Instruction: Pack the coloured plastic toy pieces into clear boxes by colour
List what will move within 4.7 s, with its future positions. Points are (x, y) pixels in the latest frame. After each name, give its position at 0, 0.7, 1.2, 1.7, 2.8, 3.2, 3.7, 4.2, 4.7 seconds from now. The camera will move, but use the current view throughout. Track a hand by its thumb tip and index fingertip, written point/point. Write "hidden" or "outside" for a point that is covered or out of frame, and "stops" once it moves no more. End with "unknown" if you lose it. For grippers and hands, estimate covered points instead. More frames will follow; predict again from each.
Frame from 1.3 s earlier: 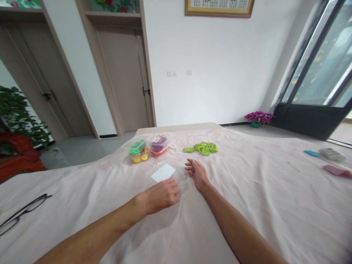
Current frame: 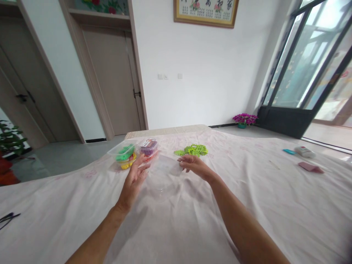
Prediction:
clear lid with white label: (167, 164) (211, 142) (197, 147) hidden (192, 160) (183, 152) (179, 159) (193, 160) (193, 160)
bunch of lime green toy gears: (195, 150) (195, 150) (195, 152) (188, 164) (184, 169) (173, 177) stops
left hand: (146, 171)/(145, 159) (153, 181)/(150, 173) (152, 181)/(151, 173) (152, 181)/(151, 173) (159, 190)/(164, 184) (153, 189)/(158, 186) (150, 190)/(157, 187) (151, 195)/(157, 190) (156, 192)/(160, 190)
right hand: (182, 163)/(179, 162) (217, 147)/(214, 143) (205, 147)/(202, 148) unknown

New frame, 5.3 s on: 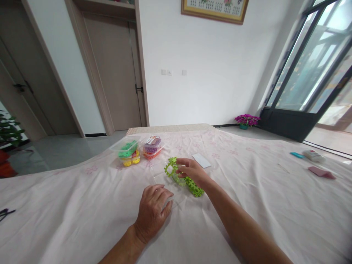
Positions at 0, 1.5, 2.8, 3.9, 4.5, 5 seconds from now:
lime green toothed ring piece: (172, 169) (162, 179) stops
right hand: (178, 166)/(176, 162) (171, 187)/(168, 180) (173, 172)/(169, 170) (191, 177)/(185, 171) (182, 171)/(175, 164) (176, 178)/(168, 173)

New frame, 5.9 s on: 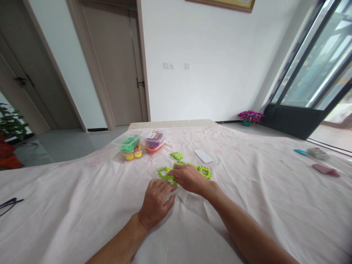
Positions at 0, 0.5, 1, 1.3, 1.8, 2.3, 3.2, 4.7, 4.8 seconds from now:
clear plastic box: (172, 182) (172, 182) (171, 182) (171, 183) (172, 179) (170, 179) (170, 179) (166, 178) (164, 178)
left hand: (174, 194)/(177, 191) (174, 194)/(176, 191) (174, 194)/(177, 192) (174, 194)/(176, 191) (171, 192)/(177, 189) (170, 189)/(174, 186) (169, 190)/(175, 187) (168, 187)/(171, 185) (168, 187)/(170, 185)
right hand: (174, 178)/(169, 177) (172, 175)/(167, 174) (171, 174)/(165, 174) (170, 175)/(165, 174) (180, 157)/(176, 155) (186, 163)/(188, 167) (188, 162)/(190, 165) (183, 168)/(188, 170) (184, 165)/(188, 168)

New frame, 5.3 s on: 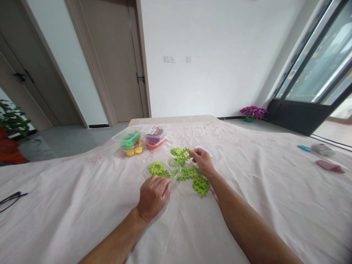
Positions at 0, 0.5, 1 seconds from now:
clear plastic box: (163, 176) (170, 178) (175, 183)
lime green toothed ring piece: (157, 169) (162, 171) (167, 174)
lime green toy gear piece: (183, 156) (175, 158) (170, 167)
left hand: (168, 184)/(171, 184) (174, 190)/(176, 191) (178, 197)/(181, 196)
right hand: (190, 150)/(192, 155) (179, 155)/(178, 154) (177, 161)/(172, 158)

